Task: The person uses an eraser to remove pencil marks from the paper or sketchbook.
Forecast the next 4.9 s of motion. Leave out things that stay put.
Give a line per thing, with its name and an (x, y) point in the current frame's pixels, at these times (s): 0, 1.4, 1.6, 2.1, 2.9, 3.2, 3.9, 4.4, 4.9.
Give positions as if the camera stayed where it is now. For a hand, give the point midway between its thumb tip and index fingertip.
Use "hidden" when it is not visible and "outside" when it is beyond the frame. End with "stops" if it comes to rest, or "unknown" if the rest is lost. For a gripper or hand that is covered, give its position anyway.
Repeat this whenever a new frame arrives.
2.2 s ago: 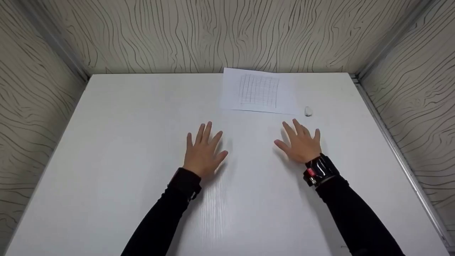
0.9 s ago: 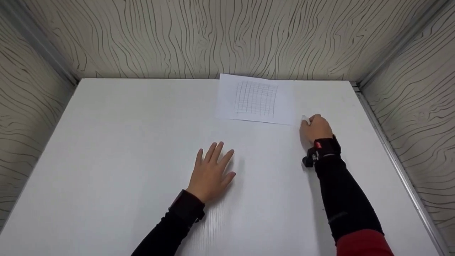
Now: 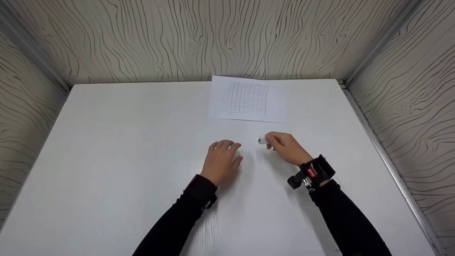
small white eraser: (263, 140) (264, 143) (264, 143) (261, 142) (258, 154) (259, 153) (258, 148) (255, 149) (254, 147)
white paper with pencil grid: (248, 99) (248, 99) (248, 99) (242, 112) (233, 134) stops
left hand: (246, 158) (233, 132) (233, 132) (230, 148) (223, 171) stops
right hand: (270, 145) (267, 153) (268, 153) (266, 152) (267, 163) (266, 161) (265, 159) (263, 158) unknown

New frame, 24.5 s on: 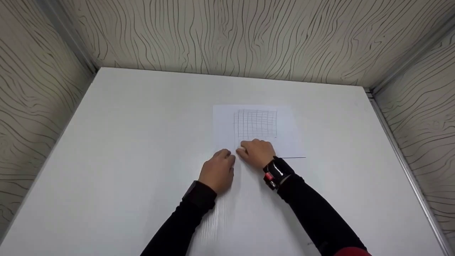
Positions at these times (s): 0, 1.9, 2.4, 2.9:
small white eraser: (241, 148) (246, 135) (245, 136) (249, 135)
right hand: (250, 157) (251, 146) (252, 147) (255, 146)

